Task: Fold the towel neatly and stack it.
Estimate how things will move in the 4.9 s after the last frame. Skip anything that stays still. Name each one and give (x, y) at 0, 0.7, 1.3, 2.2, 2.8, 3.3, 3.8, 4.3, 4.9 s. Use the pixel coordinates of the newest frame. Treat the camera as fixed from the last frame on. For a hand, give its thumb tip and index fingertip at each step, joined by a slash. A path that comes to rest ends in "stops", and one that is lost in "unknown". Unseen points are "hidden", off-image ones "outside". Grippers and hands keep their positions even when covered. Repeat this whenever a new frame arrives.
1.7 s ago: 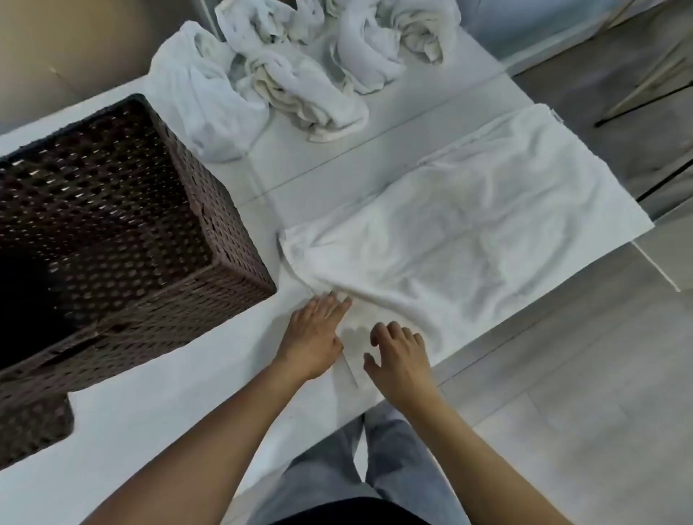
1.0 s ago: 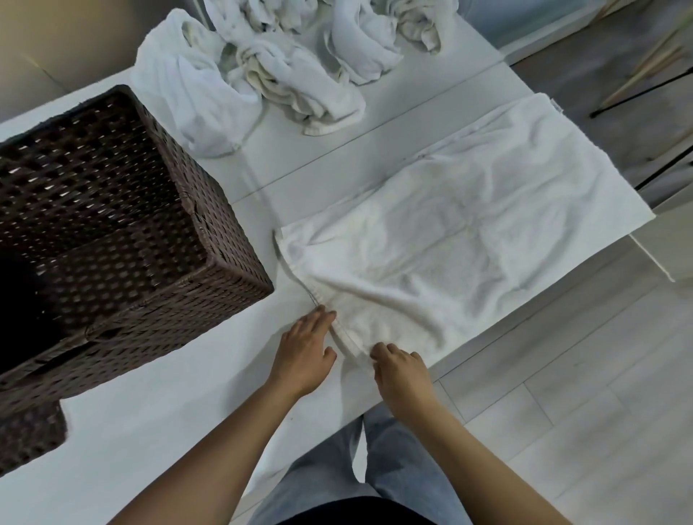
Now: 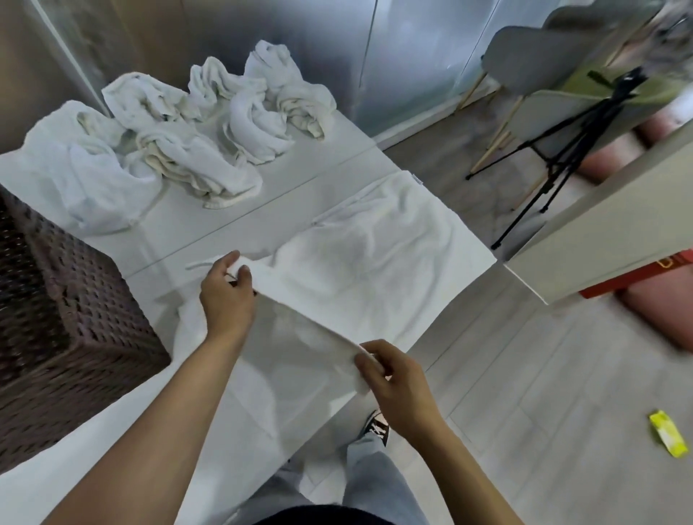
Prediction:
cream towel: (341, 298) (423, 254) (428, 246) (421, 244) (437, 231) (411, 215) (390, 222) (393, 213) (398, 206)
left hand: (242, 269)/(238, 254) (383, 181)/(380, 166) (436, 160)/(436, 150) (419, 325)/(411, 330) (425, 306)/(412, 298) (373, 238)/(371, 236) (327, 208)/(328, 220) (355, 255)/(339, 260) (373, 234)/(366, 237)
right hand: (360, 356)/(355, 363) (495, 259)/(493, 263) (506, 230)/(503, 231) (489, 255)/(493, 259) (507, 226)/(503, 218) (465, 174)/(460, 169) (423, 161)/(425, 163) (402, 205)/(392, 200) (391, 200)/(384, 199)

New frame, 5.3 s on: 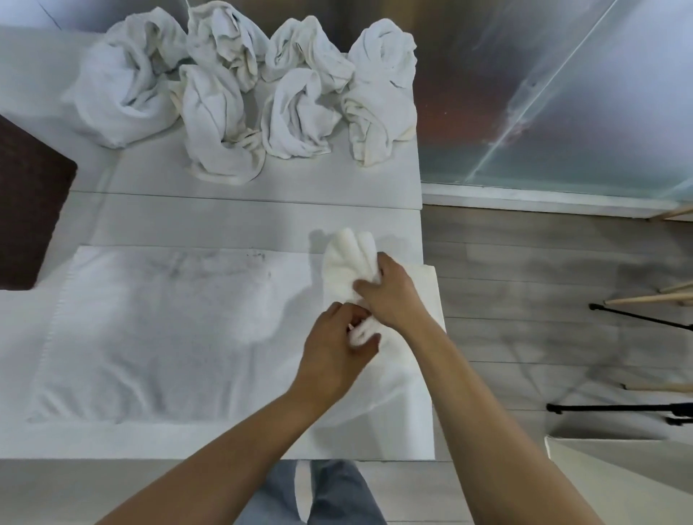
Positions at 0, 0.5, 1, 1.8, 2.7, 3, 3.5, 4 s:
cream towel: (374, 290) (395, 310) (391, 307) (370, 291) (34, 402) outside outside outside
left hand: (379, 337)/(370, 325) (382, 367)/(391, 334) (372, 345)/(355, 334) (361, 326)/(351, 301) outside outside outside outside
right hand: (359, 282)/(366, 278) (438, 310)/(447, 290) (417, 332)/(417, 307) (409, 292)/(445, 216) outside outside outside outside

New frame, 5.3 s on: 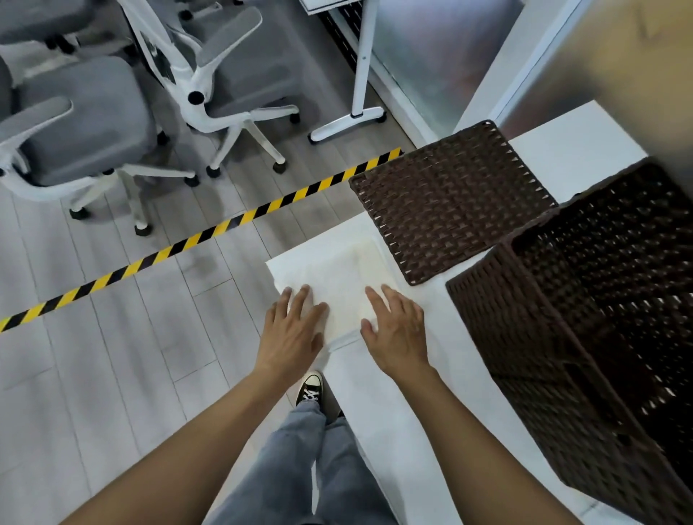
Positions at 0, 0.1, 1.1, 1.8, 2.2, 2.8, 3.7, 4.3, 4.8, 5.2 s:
cream towel: (336, 290) (339, 281) (332, 276) (332, 276) (332, 276) hidden hidden hidden hidden hidden
left hand: (317, 339)/(319, 309) (326, 333)/(330, 303) (484, 465)/(518, 463) outside outside outside outside outside outside outside
right hand: (367, 321)/(372, 289) (370, 317)/(377, 284) outside outside outside outside outside outside outside outside

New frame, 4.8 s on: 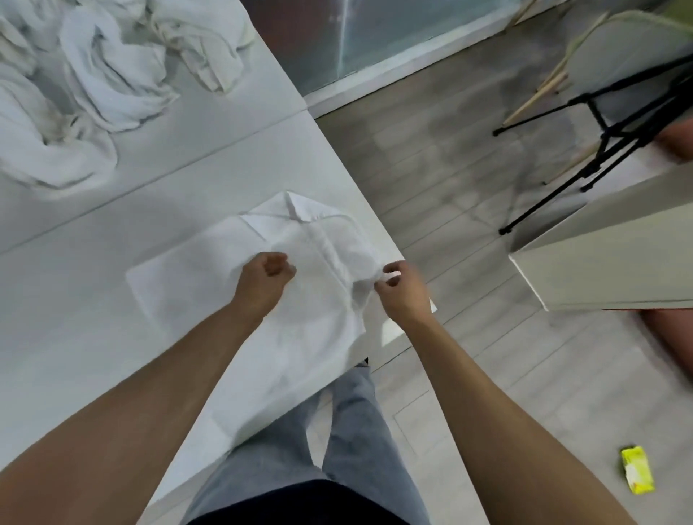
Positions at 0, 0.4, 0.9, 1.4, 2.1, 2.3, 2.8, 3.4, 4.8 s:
white towel: (276, 308) (259, 306) (263, 296) (267, 301) (277, 307) (287, 294) (295, 291) (298, 283) (274, 314)
left hand: (294, 265)/(287, 257) (314, 313)/(314, 287) (311, 311)/(314, 287) (298, 269)/(299, 263) (276, 205)/(269, 216) (284, 187)/(279, 199) (330, 240)/(321, 231) (261, 389)/(234, 384) (169, 411)/(174, 394)
right hand: (378, 279)/(385, 271) (361, 282)/(369, 276) (377, 262)/(389, 270) (358, 278)/(367, 283) (352, 305)/(352, 304) (370, 296)/(368, 296) (407, 283)/(404, 282) (405, 285)/(408, 288) (372, 289)/(363, 285)

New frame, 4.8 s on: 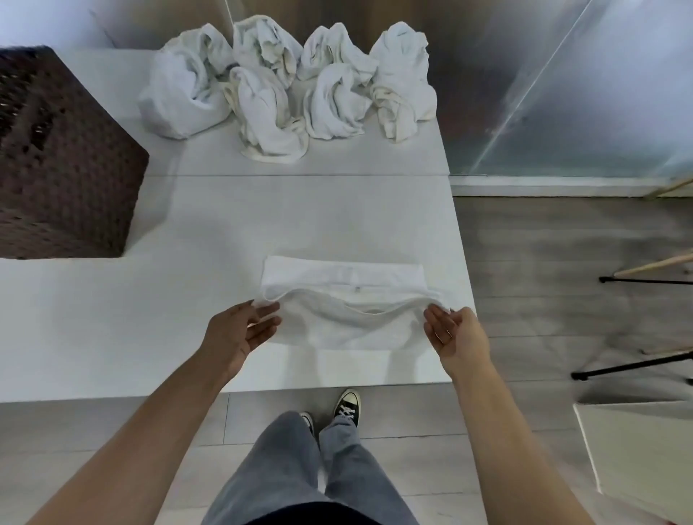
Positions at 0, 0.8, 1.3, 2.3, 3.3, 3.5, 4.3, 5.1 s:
white towel: (349, 306) (338, 297) (339, 298) (346, 303) (316, 286) (331, 285) (348, 303) (252, 293)
left hand: (261, 317)/(269, 309) (268, 280)/(259, 272) (262, 272)/(262, 274) (269, 254)/(266, 264) (259, 272)/(248, 270) (316, 293)/(310, 282) (322, 314)/(307, 307) (227, 315)/(214, 294)
right hand: (448, 318)/(441, 311) (415, 275)/(414, 271) (390, 264)/(394, 262) (405, 287)/(416, 283) (375, 320)/(372, 302) (374, 301)/(367, 299) (382, 302)/(401, 290) (272, 286)/(271, 223)

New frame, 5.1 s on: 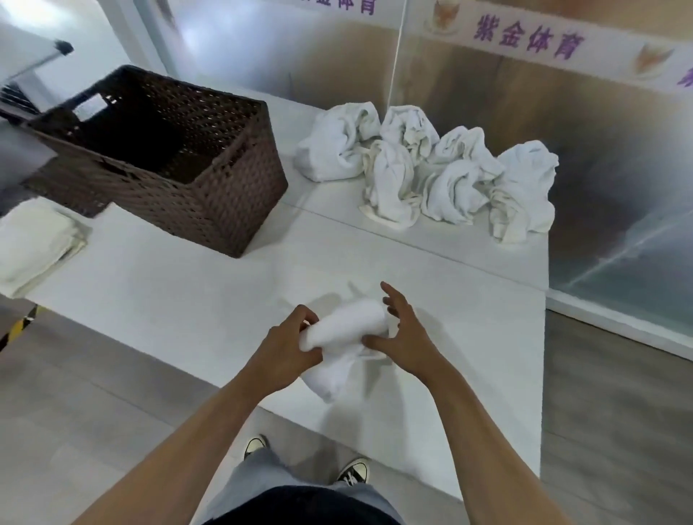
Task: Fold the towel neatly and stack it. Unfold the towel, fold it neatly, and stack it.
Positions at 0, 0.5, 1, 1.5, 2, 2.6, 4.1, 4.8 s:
white towel: (344, 341) (132, 341) (64, 306) (67, 256) (77, 268) (63, 262) (97, 230) hidden
left hand: (319, 351)/(316, 330) (123, 351)/(118, 328) (57, 328)/(38, 302) (59, 277)/(43, 266) (93, 302)/(80, 279) (99, 298)/(75, 269) (282, 245)/(289, 228) (326, 182)/(331, 141)
right hand: (362, 341)/(381, 286) (182, 328)/(185, 312) (99, 282)/(108, 270) (80, 242)/(89, 226) (126, 270)/(116, 253) (111, 269)/(109, 245) (315, 232)/(320, 212) (375, 209)/(383, 182)

